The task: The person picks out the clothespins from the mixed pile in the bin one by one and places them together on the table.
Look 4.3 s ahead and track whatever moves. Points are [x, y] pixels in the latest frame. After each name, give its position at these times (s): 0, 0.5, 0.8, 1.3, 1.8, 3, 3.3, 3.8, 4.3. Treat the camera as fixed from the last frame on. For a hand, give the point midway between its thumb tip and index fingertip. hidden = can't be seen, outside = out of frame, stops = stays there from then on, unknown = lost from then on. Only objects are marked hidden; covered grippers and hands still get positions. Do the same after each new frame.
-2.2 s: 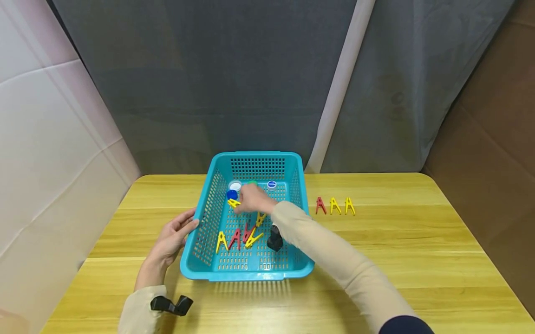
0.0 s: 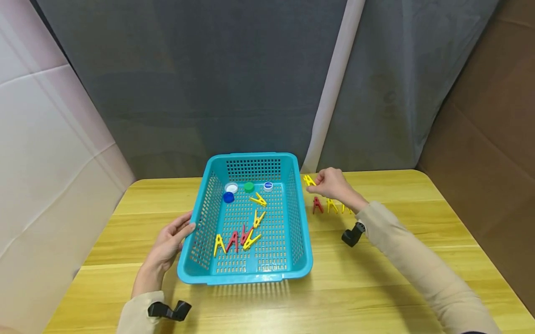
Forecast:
yellow clothespin: [309, 181] [331, 182] [345, 187] [356, 196] [360, 201] stops
right hand: [300, 189] [322, 190] [335, 195] [347, 204] [348, 209] [339, 191] [321, 181] [286, 173] [259, 176]

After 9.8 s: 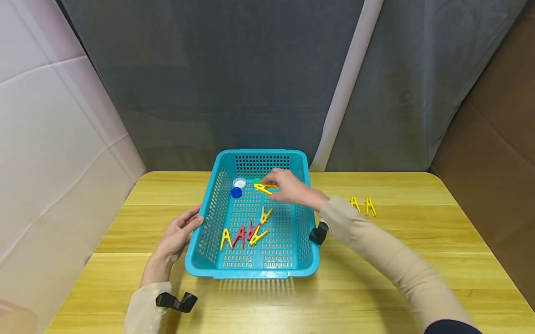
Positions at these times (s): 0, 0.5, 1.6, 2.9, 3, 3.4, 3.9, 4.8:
yellow clothespin: [264, 188] [290, 187] [331, 210] [327, 223] [327, 223] [327, 223] [327, 223] hidden
right hand: [254, 189] [280, 189] [319, 212] [312, 225] [312, 223] [312, 202] [288, 186] [244, 190]

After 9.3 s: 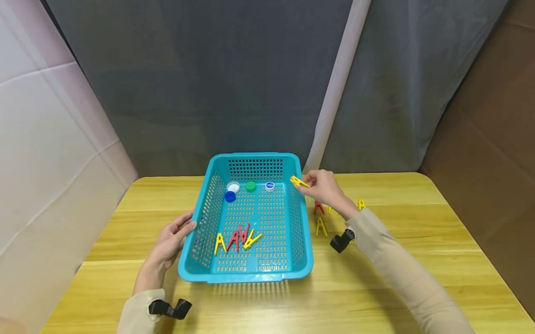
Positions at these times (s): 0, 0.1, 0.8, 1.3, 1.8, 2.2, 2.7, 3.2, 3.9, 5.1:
yellow clothespin: [299, 183] [305, 183] [328, 198] [335, 209] [337, 217] [338, 222] stops
right hand: [290, 186] [295, 187] [318, 202] [326, 215] [326, 223] [327, 227] [324, 225] [313, 199] [274, 182] [222, 210]

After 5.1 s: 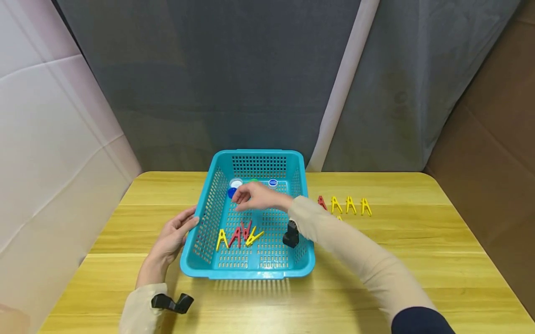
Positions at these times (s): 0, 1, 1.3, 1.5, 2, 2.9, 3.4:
red clothespin: [246, 231] [246, 231] [246, 232] [245, 231] [244, 224] [246, 204] [259, 191]
right hand: [225, 207] [235, 226] [237, 226] [239, 226] [238, 221] [241, 205] [253, 193]

